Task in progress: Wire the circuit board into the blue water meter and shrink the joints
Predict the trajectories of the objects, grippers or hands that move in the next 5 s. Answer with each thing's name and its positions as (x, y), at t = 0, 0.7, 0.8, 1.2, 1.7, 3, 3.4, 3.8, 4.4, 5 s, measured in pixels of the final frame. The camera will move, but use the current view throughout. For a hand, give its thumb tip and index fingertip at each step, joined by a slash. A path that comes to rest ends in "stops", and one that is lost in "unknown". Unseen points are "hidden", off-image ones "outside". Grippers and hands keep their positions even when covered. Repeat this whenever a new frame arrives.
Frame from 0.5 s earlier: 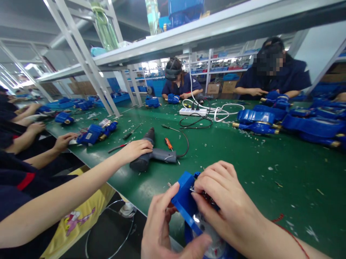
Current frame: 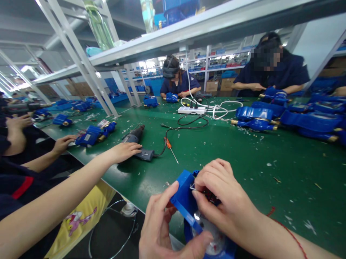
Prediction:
blue circuit board holder with wires: (185, 197) (187, 200) (187, 201) (182, 204) hidden (198, 199) (181, 186) (172, 188) (153, 199) (169, 206)
left hand: (208, 230)/(176, 187) (199, 231)/(177, 186) (200, 232)/(178, 186) (193, 223)/(171, 181) (180, 225)/(167, 181) (155, 205)/(172, 170) (148, 187)/(161, 175) (147, 184)/(161, 170) (149, 145)/(155, 140) (152, 204)/(162, 188)
right hand: (196, 188)/(202, 197) (194, 188)/(196, 198) (195, 187)/(196, 197) (198, 181)/(202, 191) (200, 169)/(204, 179) (193, 180)/(195, 185) (215, 155)/(209, 158) (212, 176)/(207, 182) (212, 190)/(212, 195) (216, 206)/(221, 211)

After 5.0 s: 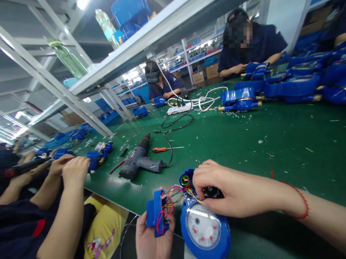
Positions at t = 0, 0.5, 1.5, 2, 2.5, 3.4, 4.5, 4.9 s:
blue circuit board holder with wires: (157, 213) (162, 211) (165, 211) (166, 212) (175, 211) stops
left hand: (153, 212)/(159, 195) (162, 213)/(170, 203) (165, 214)/(175, 209) (170, 214)/(175, 210) (167, 217)/(166, 208) (181, 187)/(188, 185) (181, 183)/(181, 189) (180, 182)/(180, 188)
right hand: (204, 200)/(208, 204) (197, 190)/(201, 197) (197, 177)/(199, 181) (195, 181)/(200, 186) (195, 179)/(199, 184) (196, 185)/(199, 187) (195, 180)/(198, 185) (198, 180)/(199, 186)

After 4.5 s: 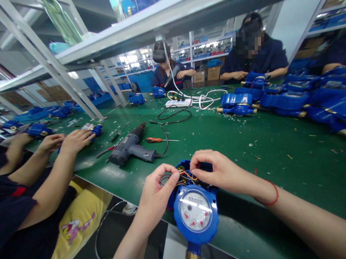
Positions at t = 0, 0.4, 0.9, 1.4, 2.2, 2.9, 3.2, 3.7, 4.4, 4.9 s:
left hand: (178, 172)/(177, 177) (177, 171)/(176, 177) (174, 171)/(173, 175) (172, 173)/(170, 180) (181, 174)/(187, 177) (184, 175)/(186, 183) (185, 175)/(186, 184) (164, 172)/(168, 160) (168, 187)/(172, 187) (163, 174)/(167, 177)
right hand: (192, 171)/(194, 175) (195, 171)/(195, 176) (193, 175)/(193, 178) (195, 176)/(196, 181) (191, 175)/(193, 179) (191, 175)/(194, 180) (189, 180)/(192, 183) (191, 176)/(197, 181) (188, 181)/(187, 183) (194, 174)/(195, 181)

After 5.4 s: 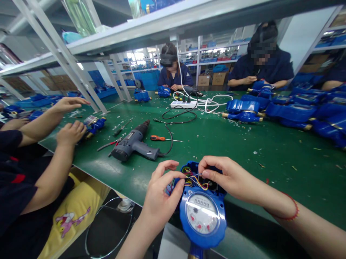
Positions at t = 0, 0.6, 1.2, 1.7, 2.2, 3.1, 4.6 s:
blue circuit board holder with wires: (172, 191) (172, 191) (172, 191) (173, 193) (172, 193) (156, 201) (156, 214)
blue water meter with white dial: (202, 206) (202, 207) (201, 207) (201, 207) (201, 207) (201, 207) (202, 215)
left hand: (179, 179)/(185, 179) (182, 174)/(183, 181) (172, 184)/(168, 171) (174, 193)/(171, 176) (180, 192)/(180, 177) (158, 222)/(163, 177) (162, 234)/(168, 184)
right hand: (201, 171)/(203, 178) (201, 173)/(199, 178) (200, 172)/(200, 177) (201, 172)/(201, 177) (199, 172)/(200, 177) (200, 171)/(200, 177) (180, 183)/(181, 187)

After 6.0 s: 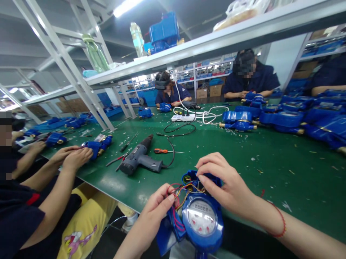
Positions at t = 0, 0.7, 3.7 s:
blue circuit board holder with wires: (171, 227) (183, 238) hidden
red-handled cutting pliers: (117, 160) (117, 160) (164, 186)
left hand: (177, 194)/(175, 200) (174, 215)/(183, 196) (154, 213)/(165, 217)
right hand: (202, 177)/(200, 182) (197, 224)/(192, 220) (163, 217)/(164, 209)

